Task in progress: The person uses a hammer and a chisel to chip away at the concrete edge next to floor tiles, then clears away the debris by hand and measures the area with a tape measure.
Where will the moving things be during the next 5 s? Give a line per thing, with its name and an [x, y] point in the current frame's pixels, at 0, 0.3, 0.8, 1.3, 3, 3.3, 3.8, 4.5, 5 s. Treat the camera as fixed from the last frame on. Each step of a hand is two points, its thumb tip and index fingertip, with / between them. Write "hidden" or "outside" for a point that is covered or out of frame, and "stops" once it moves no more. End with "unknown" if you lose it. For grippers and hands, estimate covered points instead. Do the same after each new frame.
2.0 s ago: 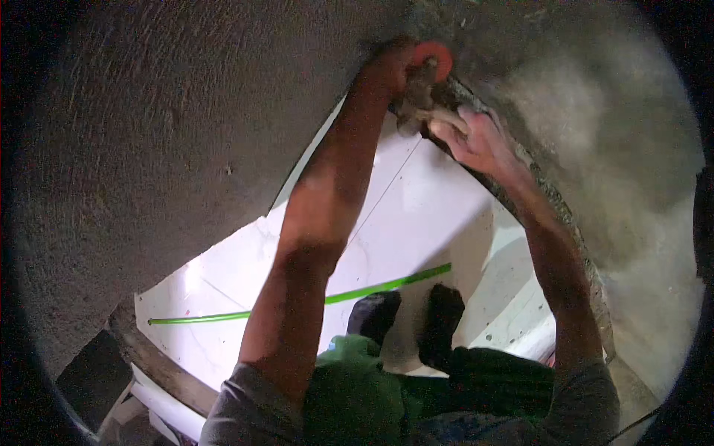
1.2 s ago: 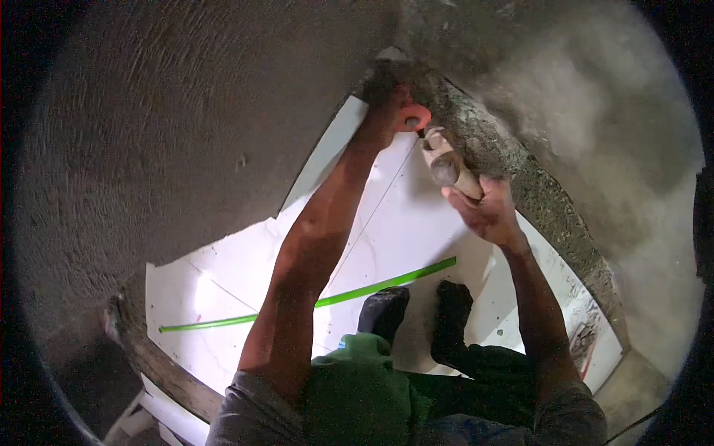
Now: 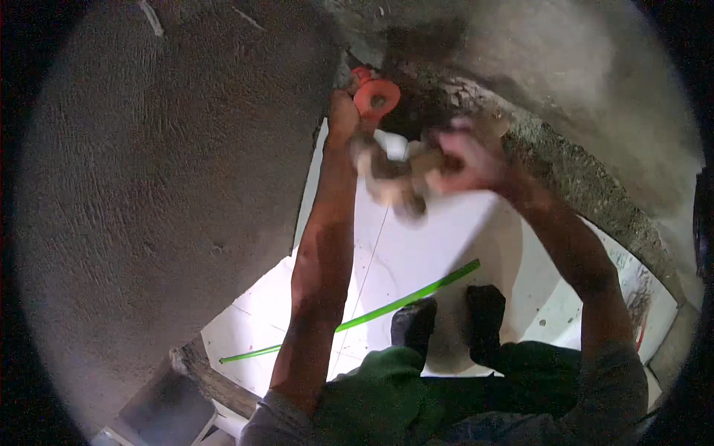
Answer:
ball-peen hammer with wooden handle: [408, 169] [395, 149] [400, 213] [398, 121] [446, 240] [415, 221] [409, 203] [418, 204] [410, 201]
chisel with orange-red grip and hand guard: [370, 89] [361, 84] [354, 82] [369, 75] [389, 98] [394, 95] [401, 87] [391, 97] [387, 96]
left hand: [359, 83]/[367, 81] [351, 81]/[363, 80] [336, 76]/[354, 77] [360, 68]/[378, 75] [387, 90]/[383, 83] [394, 102]/[390, 99] [399, 92]/[396, 87] [391, 105]/[392, 104] [395, 97]/[401, 97]
right hand: [432, 168]/[428, 134] [430, 152]/[426, 125] [407, 168]/[395, 135] [430, 136]/[429, 118] [454, 263]/[475, 256] [429, 239]/[441, 216] [422, 220]/[427, 187] [428, 225]/[439, 191] [425, 215]/[419, 188]

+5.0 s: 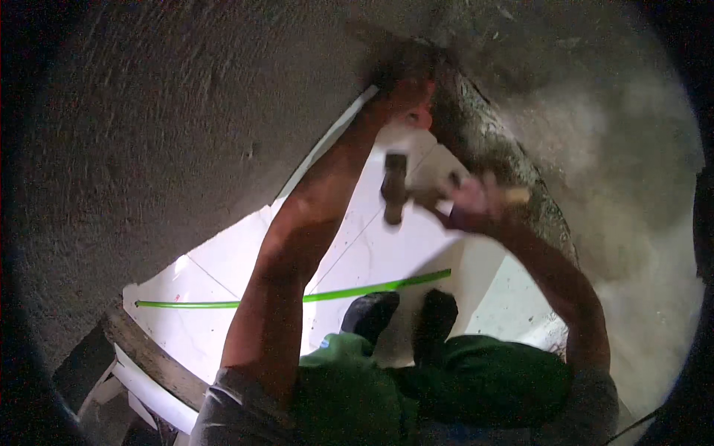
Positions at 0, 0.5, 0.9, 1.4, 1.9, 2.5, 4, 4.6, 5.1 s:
ball-peen hammer with wooden handle: [419, 195] [410, 208] [411, 225] [461, 223] [416, 208] [419, 214] [454, 158] [451, 219] [424, 238]
chisel with orange-red grip and hand guard: [424, 95] [424, 92] [424, 89] [434, 101] [431, 102] [437, 106] [454, 97] [444, 115] [445, 115]
left hand: [432, 100]/[433, 102] [435, 81]/[433, 87] [441, 76]/[437, 83] [444, 94]/[439, 104] [449, 97]/[440, 103] [446, 100]/[443, 109] [456, 106]/[452, 106] [449, 127]/[444, 128] [448, 127]/[442, 129]
right hand: [429, 212]/[432, 187] [429, 200]/[420, 172] [438, 212]/[428, 191] [467, 237]/[487, 216] [424, 212]/[426, 197] [425, 234]/[445, 216] [452, 193]/[472, 169] [452, 239]/[472, 218] [430, 242]/[446, 217]

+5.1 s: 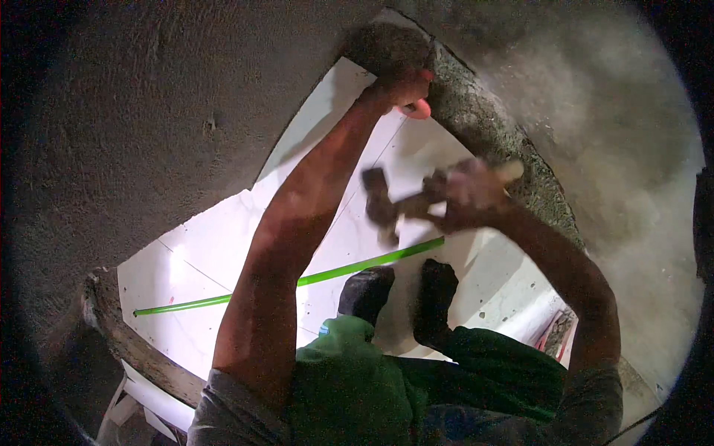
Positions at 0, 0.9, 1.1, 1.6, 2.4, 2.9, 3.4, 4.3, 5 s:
ball-peen hammer with wooden handle: [411, 205] [494, 227] [474, 231] [442, 220] [450, 219] stops
chisel with orange-red grip and hand guard: [422, 84] [411, 145] [398, 189] [386, 196] stops
left hand: [426, 94]/[420, 97] [406, 161]/[412, 150] [389, 196]/[400, 184] [393, 120]/[389, 93] [430, 49]/[416, 30] [417, 50]/[405, 36] [457, 89]/[433, 54] [470, 97]/[455, 71] [442, 30]/[440, 41]
right hand: [418, 210]/[432, 183] [496, 241]/[515, 228] [471, 245]/[488, 238] [440, 232]/[458, 223] [481, 213]/[487, 205] [479, 214]/[486, 206] stops

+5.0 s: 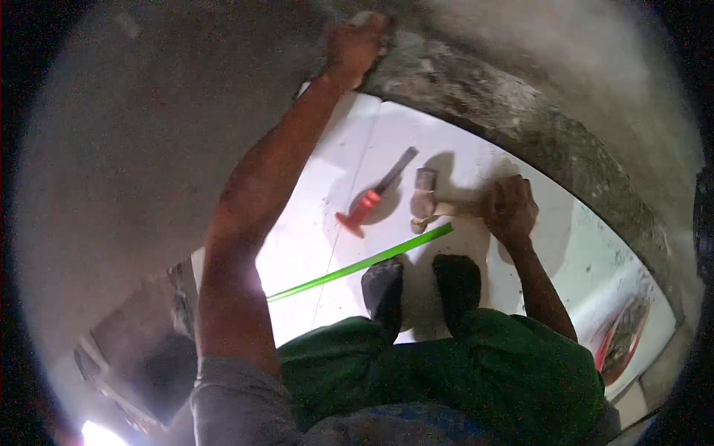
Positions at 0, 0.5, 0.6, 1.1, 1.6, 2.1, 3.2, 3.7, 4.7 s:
ball-peen hammer with wooden handle: [444, 207] [444, 207] [444, 207] [444, 207] [448, 209] [449, 165] [498, 177] [461, 87] [478, 127]
chisel with orange-red grip and hand guard: [373, 196] [373, 196] [373, 196] [373, 196] [382, 190] [379, 79] [411, 54] [411, 50] [409, 69]
left hand: [369, 17]/[382, 26] [289, 241]/[295, 252] [266, 238]/[271, 246] [260, 225]/[262, 223] [394, 204]/[385, 191] [384, 72]/[387, 81] [400, 41]/[406, 40] [393, 38]/[405, 42] [400, 52]/[413, 46]
right hand: [495, 191]/[500, 187] [501, 182]/[509, 180] [500, 182]/[509, 178] [500, 187]/[507, 185] [476, 219]/[484, 202] [460, 192]/[478, 185] [482, 101]/[489, 100] [478, 100]/[487, 98] [490, 137]/[501, 131]

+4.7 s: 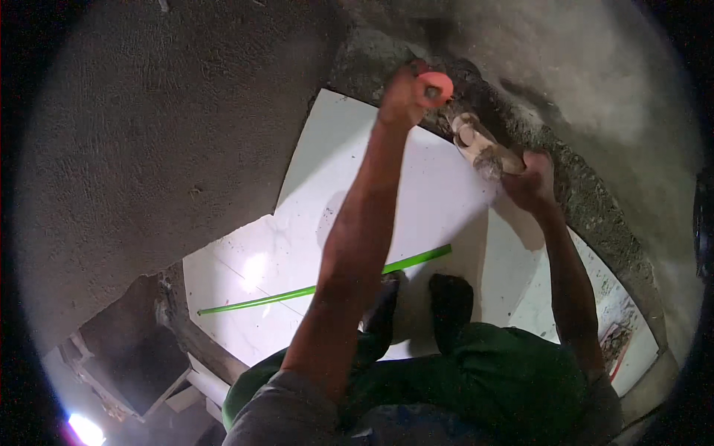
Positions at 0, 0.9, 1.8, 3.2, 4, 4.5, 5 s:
ball-peen hammer with wooden handle: [491, 154] [382, 197] [331, 207] [469, 144] [498, 188] [504, 194] [495, 191]
chisel with orange-red grip and hand guard: [431, 88] [376, 61] [366, 40] [391, 67] [415, 101] [407, 117] [381, 100]
left hand: [423, 70]/[435, 65] [355, 57]/[366, 53] [356, 75]/[369, 71] [378, 45]/[388, 43] [413, 99]/[407, 97] [416, 115]/[409, 112] [390, 100]/[389, 95]
right hand: [499, 163]/[509, 159] [428, 146]/[434, 125] [380, 122]/[393, 99] [494, 175]/[503, 168] [501, 228]/[505, 223] [511, 231]/[515, 228] [500, 227]/[506, 223]

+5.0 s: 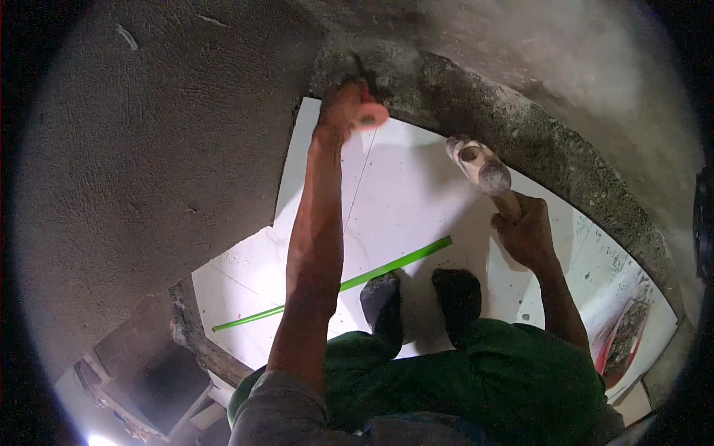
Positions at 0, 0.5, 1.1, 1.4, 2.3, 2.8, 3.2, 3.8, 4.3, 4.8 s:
ball-peen hammer with wooden handle: [491, 181] [502, 183] [415, 180] [397, 123] [414, 129] [381, 203] [374, 222] [370, 112] [390, 138] [427, 153]
chisel with orange-red grip and hand guard: [367, 103] [366, 97] [367, 86] [368, 82] [378, 83] [350, 80] [350, 74] [345, 67] [360, 71] [409, 77]
left hand: [375, 102]/[373, 97] [377, 85]/[376, 92] [352, 72]/[365, 72] [354, 68]/[368, 70] [355, 69]/[371, 71] [331, 71]/[347, 73] [331, 73]/[348, 78] [334, 72]/[351, 80] [346, 61]/[359, 73] [396, 60]/[398, 65]
right hand: [498, 217]/[504, 213] [505, 219]/[511, 220] [463, 169]/[475, 169] [433, 151]/[438, 120] [460, 139]/[464, 122] [408, 148]/[404, 106] [401, 161]/[390, 119] [418, 127]/[422, 101] [434, 136]/[430, 115] [473, 158]/[470, 138]

